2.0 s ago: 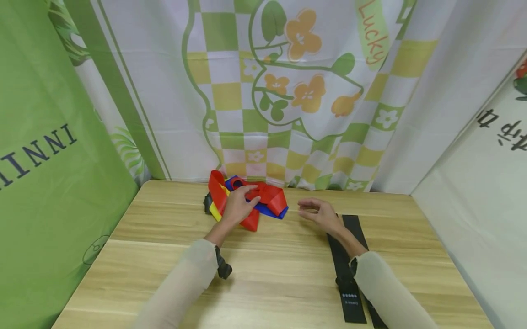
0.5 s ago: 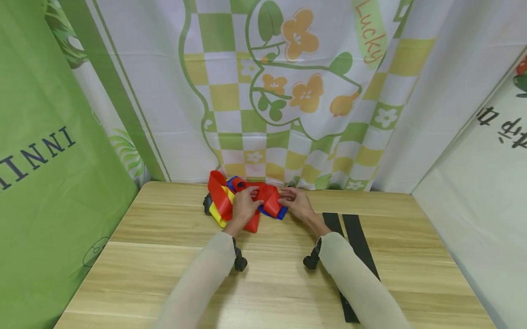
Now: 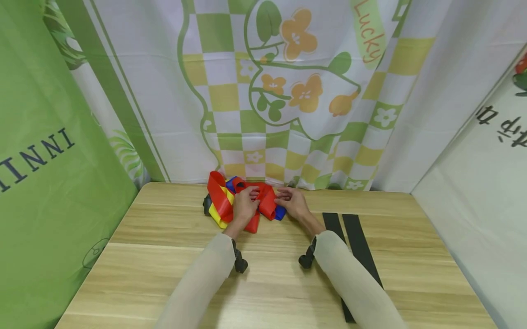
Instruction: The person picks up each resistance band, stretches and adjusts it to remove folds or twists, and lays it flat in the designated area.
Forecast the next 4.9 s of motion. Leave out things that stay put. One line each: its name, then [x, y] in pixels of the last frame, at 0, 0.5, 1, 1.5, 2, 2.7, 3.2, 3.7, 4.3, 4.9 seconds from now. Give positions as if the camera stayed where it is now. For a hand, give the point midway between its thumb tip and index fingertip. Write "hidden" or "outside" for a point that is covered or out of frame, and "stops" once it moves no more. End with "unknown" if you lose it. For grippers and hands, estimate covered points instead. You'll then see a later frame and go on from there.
red resistance band: [266, 199] [265, 199] [266, 197] [269, 194] [272, 188] [274, 193] [272, 190] [273, 192] stops
left hand: [263, 194] [259, 190] [251, 182] [247, 180] [251, 169] [255, 164] [250, 160] [246, 163] [246, 167] [246, 171]
right hand: [280, 195] [279, 195] [285, 195] [294, 198] [296, 194] [296, 206] [300, 213] [304, 209] [308, 206] [313, 208]

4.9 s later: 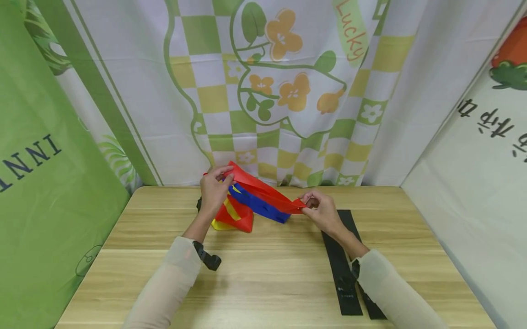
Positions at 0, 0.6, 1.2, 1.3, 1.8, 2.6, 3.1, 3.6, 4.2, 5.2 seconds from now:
red resistance band: [267, 193] [266, 192] [267, 193] [267, 193] [269, 192] [274, 194] [274, 196] [272, 198] [275, 198] [287, 214]
left hand: [238, 171] [237, 172] [238, 174] [237, 175] [236, 182] [242, 180] [242, 180] [239, 180] [241, 180] [262, 177]
right hand: [305, 205] [305, 208] [301, 213] [302, 213] [308, 211] [312, 200] [316, 196] [319, 202] [316, 211] [322, 241]

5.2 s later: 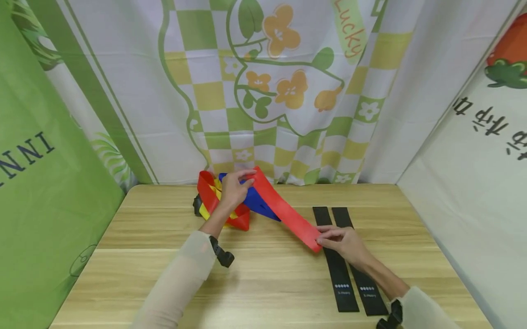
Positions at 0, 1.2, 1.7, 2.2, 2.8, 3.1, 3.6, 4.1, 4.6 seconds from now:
red resistance band: [284, 212] [300, 236] [306, 248] [310, 253] [313, 257] stops
left hand: [259, 175] [288, 190] [298, 199] [303, 206] [306, 210] [307, 210] [303, 205] [281, 192] [251, 180]
right hand: [319, 239] [319, 271] [323, 282] [326, 288] [330, 293] [331, 295] [325, 276] [314, 247] [304, 227]

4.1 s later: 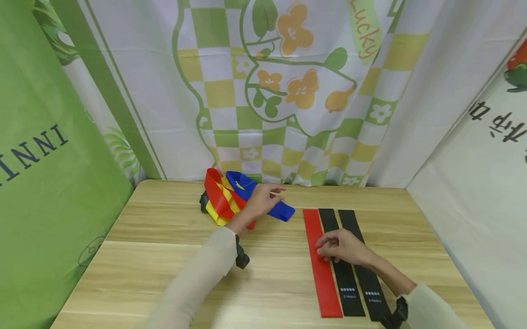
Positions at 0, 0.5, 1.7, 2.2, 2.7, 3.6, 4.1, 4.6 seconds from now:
blue resistance band: [249, 188] [249, 188] [262, 197] [262, 196] [262, 197] [269, 200] [272, 199] [273, 203]
left hand: [288, 192] [258, 179] [236, 175] [237, 176] [238, 175] [243, 173] [242, 177] [233, 179]
right hand: [319, 249] [310, 228] [294, 205] [289, 205] [289, 207] [291, 203] [296, 202] [308, 197]

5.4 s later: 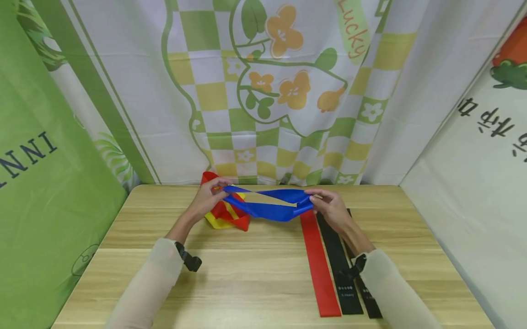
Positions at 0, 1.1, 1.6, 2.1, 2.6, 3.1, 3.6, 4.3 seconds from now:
left hand: [236, 188] [240, 197] [240, 197] [239, 197] [237, 196] [235, 196] [235, 194] [239, 193]
right hand: [310, 195] [316, 194] [317, 195] [318, 195] [320, 197] [323, 204] [323, 211] [325, 219]

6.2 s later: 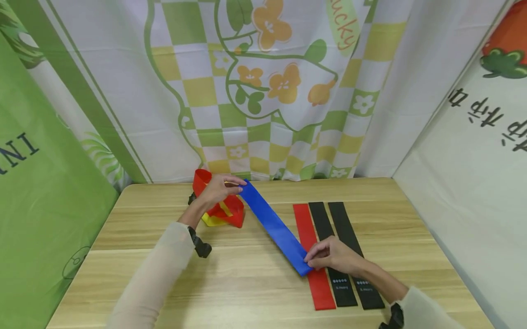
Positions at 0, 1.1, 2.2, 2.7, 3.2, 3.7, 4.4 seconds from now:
blue resistance band: [276, 228] [284, 242] [290, 254] stops
left hand: [248, 187] [274, 192] [286, 205] [287, 207] [278, 199] [252, 189] [216, 193]
right hand: [310, 261] [302, 284] [303, 297] [304, 299] [296, 273] [282, 246] [262, 221]

